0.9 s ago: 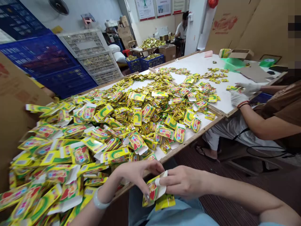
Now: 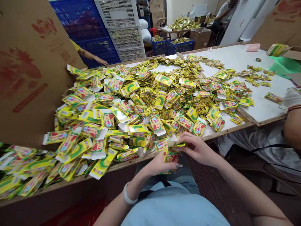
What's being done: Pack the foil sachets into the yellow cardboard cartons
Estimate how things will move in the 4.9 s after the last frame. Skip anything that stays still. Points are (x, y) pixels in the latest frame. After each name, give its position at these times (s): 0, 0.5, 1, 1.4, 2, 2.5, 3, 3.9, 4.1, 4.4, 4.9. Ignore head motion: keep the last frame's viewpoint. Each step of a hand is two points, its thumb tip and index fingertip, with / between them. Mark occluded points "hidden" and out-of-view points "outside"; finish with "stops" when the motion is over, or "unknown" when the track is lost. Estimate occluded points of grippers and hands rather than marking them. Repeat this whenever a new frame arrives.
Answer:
yellow cardboard carton: (170, 158) (170, 159) (173, 159) (188, 150) (226, 115) hidden hidden hidden hidden hidden hidden
yellow cardboard carton: (213, 115) (213, 115) (213, 115) (213, 115) (213, 115) (213, 115) (213, 115) (213, 115) (213, 115) (213, 115) (196, 133)
bunch of foil sachets: hidden hidden hidden hidden hidden hidden hidden (202, 126) (219, 129) (231, 132) (216, 129)
left hand: (182, 169)/(177, 159) (179, 169)/(177, 154) (179, 165)/(173, 147) (180, 162)/(170, 143) (178, 155)/(179, 147) (176, 111)/(181, 109) (185, 103)/(185, 103) (200, 127)/(200, 127) (212, 123)/(215, 122) (207, 109)/(211, 111) (204, 120)/(206, 120)
right hand: (179, 147)/(175, 147) (178, 157)/(178, 162) (179, 156)/(185, 145) (192, 144)/(197, 131) (219, 115)/(222, 112) (199, 112)/(197, 111) (208, 106)/(211, 111) (202, 131)/(203, 124) (216, 131)/(213, 129) (232, 131)/(228, 130) (216, 132)/(210, 130)

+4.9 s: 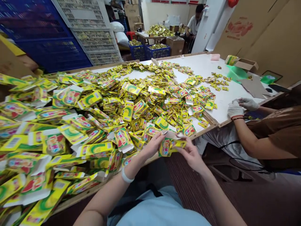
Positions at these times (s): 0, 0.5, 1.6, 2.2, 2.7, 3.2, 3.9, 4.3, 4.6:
yellow cardboard carton: (166, 146) (171, 156) (171, 162) (172, 167) (175, 156) hidden hidden hidden hidden
bunch of foil sachets: (179, 144) (177, 149) (173, 157) (175, 162) hidden hidden hidden hidden hidden
left hand: (168, 134)/(173, 132) (178, 166)/(173, 136) (174, 171)/(168, 142) (174, 180)/(170, 146) (172, 167)/(169, 146) (150, 150)/(155, 143) (147, 139)/(147, 133) (148, 139)/(148, 134) (150, 139)/(150, 135)
right hand: (177, 148)/(174, 145) (176, 152)/(174, 152) (173, 159)/(168, 158) (175, 168)/(174, 166) (180, 159)/(180, 160) (167, 117)/(168, 115) (172, 111)/(175, 114) (175, 118)/(176, 116) (178, 124)/(175, 121)

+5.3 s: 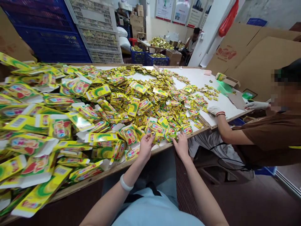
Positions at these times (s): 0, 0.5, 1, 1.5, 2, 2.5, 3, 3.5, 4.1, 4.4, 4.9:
yellow cardboard carton: (156, 128) (156, 128) (154, 125) (162, 120) (158, 123) (165, 141) (170, 143) hidden hidden hidden hidden
bunch of foil sachets: hidden (160, 139) (183, 139) (179, 137) (165, 135) (173, 134) hidden hidden hidden hidden hidden
bunch of foil sachets: hidden hidden hidden hidden hidden hidden hidden hidden (172, 123) (168, 127) (196, 143)
left hand: (156, 134)/(154, 135) (158, 136)/(159, 137) (173, 132)/(169, 121) (159, 116)/(156, 116) (163, 122)/(164, 118) (173, 148)/(173, 142) (173, 156)/(176, 142) (170, 122)/(171, 118) (167, 119)/(166, 119) (172, 128)/(171, 126) (188, 128)/(188, 125)
right hand: (172, 137)/(174, 137) (159, 142)/(164, 137) (183, 138)/(182, 138) (179, 136)/(179, 135) (166, 133)/(167, 133) (172, 135)/(169, 134) (174, 148)/(171, 153) unknown

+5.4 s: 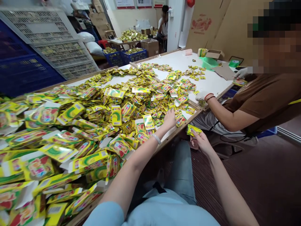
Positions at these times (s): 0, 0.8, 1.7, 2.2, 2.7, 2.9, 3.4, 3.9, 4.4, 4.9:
yellow cardboard carton: (180, 121) (171, 144) (173, 145) (173, 146) hidden hidden hidden hidden hidden hidden
bunch of foil sachets: (194, 131) (178, 132) (178, 139) hidden hidden hidden hidden hidden hidden hidden
yellow cardboard carton: (149, 122) (149, 122) (149, 122) (149, 122) (149, 122) (149, 122) (149, 122) (149, 125) (159, 120) (163, 137)
bunch of foil sachets: hidden hidden hidden hidden (166, 121) (165, 117) (164, 124) (174, 125) (184, 117) (169, 131)
left hand: (180, 119)/(175, 114) (182, 150)/(178, 133) (178, 154)/(175, 129) (179, 154)/(175, 129) (161, 123)/(162, 122) (157, 120)/(159, 120) (163, 122)/(165, 125) (148, 128)/(155, 122) (162, 125)/(164, 125) (171, 146)/(169, 143)
right hand: (192, 132)/(191, 134) (179, 131)/(178, 130) (179, 136)/(178, 138) (177, 144)/(176, 145) unknown

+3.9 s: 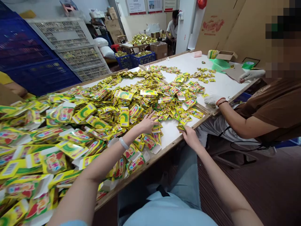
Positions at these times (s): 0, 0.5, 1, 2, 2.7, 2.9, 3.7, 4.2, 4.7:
yellow cardboard carton: (156, 126) (167, 123) (171, 141) (177, 133) (187, 105) hidden hidden hidden hidden
bunch of foil sachets: (182, 128) (193, 121) (177, 135) hidden hidden hidden hidden hidden hidden
yellow cardboard carton: hidden hidden hidden hidden hidden hidden hidden (158, 130) (160, 122)
bunch of foil sachets: hidden hidden hidden hidden hidden (163, 113) (166, 124) (179, 128) (181, 129)
left hand: (155, 129)/(162, 124) (169, 128)/(171, 128) (178, 151)/(176, 147) (183, 145)/(183, 137) (163, 123)/(165, 117) (159, 118)/(161, 117) (169, 130)/(169, 123) (157, 138)/(163, 138) (161, 131)/(163, 127)
right hand: (179, 130)/(182, 131) (189, 126)/(188, 124) (179, 138)/(175, 138) (183, 133)/(182, 134) (185, 109)/(183, 105) (168, 115)/(167, 115) (168, 125)/(165, 122) (176, 129)/(180, 129) (178, 131)/(184, 130)

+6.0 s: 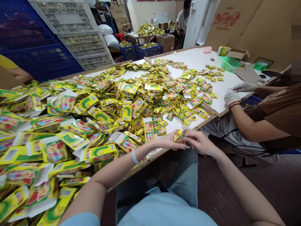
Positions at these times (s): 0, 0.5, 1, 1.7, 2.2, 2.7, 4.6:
yellow cardboard carton: hidden hidden hidden (154, 130) (160, 129) (168, 140) hidden
bunch of foil sachets: hidden (166, 116) (167, 118) (179, 127) (184, 125) (175, 137) hidden
left hand: (183, 146)/(183, 135) (164, 123)/(164, 118) unknown
right hand: (186, 135)/(185, 138) (171, 118)/(169, 116) (170, 127)/(166, 119) (177, 129)/(176, 130) (184, 127)/(183, 124) (176, 139)/(171, 141) (176, 135)/(174, 135)

